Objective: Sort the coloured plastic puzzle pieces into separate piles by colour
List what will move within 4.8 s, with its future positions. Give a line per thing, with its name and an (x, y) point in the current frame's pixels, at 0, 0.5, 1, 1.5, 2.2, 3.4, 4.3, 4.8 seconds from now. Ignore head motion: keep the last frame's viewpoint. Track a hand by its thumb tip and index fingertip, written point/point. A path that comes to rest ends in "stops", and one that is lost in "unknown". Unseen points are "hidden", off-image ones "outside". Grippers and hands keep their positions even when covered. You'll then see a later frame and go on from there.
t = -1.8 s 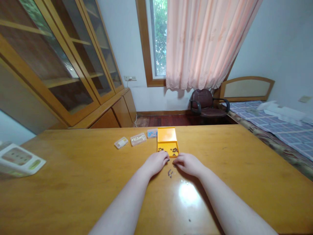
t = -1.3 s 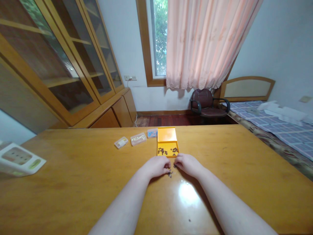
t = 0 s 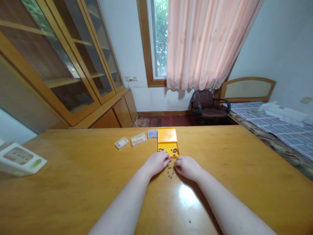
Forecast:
left hand: (168, 161)/(168, 162) (169, 168)/(169, 167) (168, 162)/(167, 163) (165, 169)/(167, 166) (166, 169)/(167, 170) (166, 160)/(167, 160) (162, 151)/(162, 146) (165, 159)/(160, 140)
right hand: (177, 167)/(176, 170) (179, 154)/(176, 153) (175, 171)/(173, 173) (175, 172)/(173, 174) (174, 171)/(173, 173) (174, 172)/(171, 171) (179, 153)/(177, 152) (175, 159)/(177, 143)

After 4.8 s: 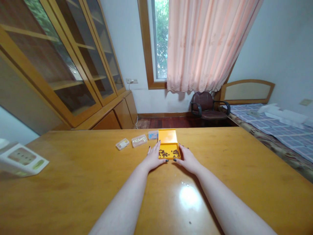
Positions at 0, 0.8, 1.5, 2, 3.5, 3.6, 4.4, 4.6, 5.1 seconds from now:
yellow hinged puzzle box: (169, 147) (174, 154) (173, 155) (171, 154) stops
clear case of green pieces: hidden (167, 136) (167, 136) (167, 136) (165, 137) (165, 136) (165, 149) (163, 150) (170, 152)
left hand: (166, 160)/(161, 142) (168, 164)/(167, 146) (168, 165)/(162, 141) (167, 158)/(167, 147) (165, 155)/(165, 146) (165, 155)/(165, 146) (168, 162)/(160, 141) (167, 159)/(161, 142) (157, 143)/(153, 134)

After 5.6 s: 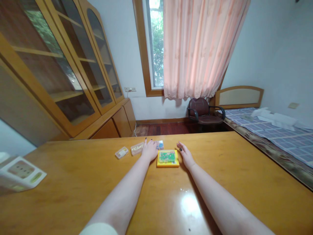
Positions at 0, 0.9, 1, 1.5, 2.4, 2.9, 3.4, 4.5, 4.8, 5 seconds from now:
clear case of blue pieces: (157, 145) (169, 154) (169, 154) (167, 154) (167, 155) stops
clear case of white pieces: (137, 149) (137, 149) (137, 149) (137, 149) (137, 149) (139, 149) (145, 150) (167, 152) stops
left hand: (157, 149)/(157, 143) (163, 158)/(166, 147) (163, 159)/(166, 148) (162, 161)/(160, 145) (164, 172)/(161, 149) (146, 155)/(142, 147) (144, 152)/(144, 146) (163, 158)/(163, 146) (164, 158)/(161, 145) (147, 149)/(143, 141)
right hand: (180, 149)/(178, 143) (179, 150)/(177, 144) (177, 151)/(176, 145) (173, 160)/(173, 150) stops

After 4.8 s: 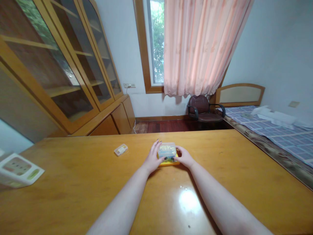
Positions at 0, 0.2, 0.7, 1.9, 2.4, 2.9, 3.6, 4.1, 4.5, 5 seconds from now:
yellow hinged puzzle box: (168, 159) (168, 159) (168, 159) (168, 159) (168, 159) (171, 156) (175, 151) (193, 147) (203, 146) (207, 146)
clear case of green pieces: (168, 159) (168, 159) (168, 159) (168, 159) (168, 159) (171, 154) (175, 149) (193, 144) (204, 144) (207, 143)
clear case of blue pieces: (168, 155) (168, 155) (168, 155) (168, 155) (168, 155) (172, 151) (175, 146) (194, 142) (205, 142) (209, 141)
clear case of white pieces: (167, 149) (167, 150) (167, 150) (167, 150) (167, 150) (171, 147) (177, 143) (196, 138) (206, 137) (210, 137)
small clear plastic case: (121, 149) (121, 149) (140, 148) (166, 145) (166, 145) (171, 142) (177, 138) (197, 134) (208, 134) (212, 134)
left hand: (164, 155)/(161, 142) (146, 146)/(142, 138) (140, 151)/(139, 144) (164, 154)/(159, 139) (164, 149)/(166, 142) (152, 148)/(152, 142) (152, 149)/(153, 146) stops

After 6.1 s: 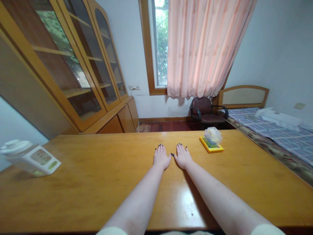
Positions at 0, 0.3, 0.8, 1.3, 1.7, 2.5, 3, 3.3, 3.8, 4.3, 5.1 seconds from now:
small clear plastic case: (215, 133) (215, 133) (215, 133) (215, 133) (213, 132) (167, 148) (166, 148) (166, 149) (167, 149) (168, 149) (170, 150)
left hand: (170, 154)/(164, 146) (170, 154)/(164, 146) (170, 154)/(164, 146) (168, 153)/(164, 146) (159, 148)/(160, 146) (169, 150)/(167, 143) (170, 151)/(165, 145) (169, 148)/(167, 148) (169, 148)/(168, 150) (169, 149)/(167, 145) (172, 155)/(172, 144)
right hand: (173, 154)/(177, 146) (173, 154)/(177, 146) (173, 154)/(177, 146) (183, 149)/(184, 142) (209, 134)/(218, 129) (167, 154)/(168, 144) (169, 153)/(165, 146) (169, 152)/(166, 148) (170, 151)/(169, 152) (174, 149)/(170, 148) (177, 149)/(174, 147)

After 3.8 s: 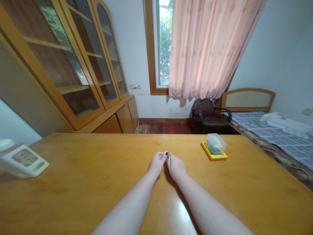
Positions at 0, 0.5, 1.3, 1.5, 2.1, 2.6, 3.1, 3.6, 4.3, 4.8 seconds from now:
small clear plastic case: (165, 155) (166, 154) (169, 155) (169, 154) (166, 153) (165, 151) (167, 154) (168, 154) (165, 153) (152, 148)
left hand: (167, 153)/(166, 155) (168, 154)/(166, 149) (170, 161)/(171, 149) (170, 159)/(168, 147) (168, 154)/(165, 145) (166, 153)/(163, 146) (168, 154)/(166, 150) (169, 160)/(169, 149) (167, 154)/(164, 146) (155, 151)/(151, 146)
right hand: (168, 157)/(167, 158) (172, 155)/(169, 153) (176, 155)/(173, 152) (174, 154)/(172, 149) (168, 158)/(166, 151) (167, 157)/(166, 149) (171, 156)/(168, 156) (176, 154)/(172, 151) (168, 159)/(166, 150) (172, 154)/(174, 146)

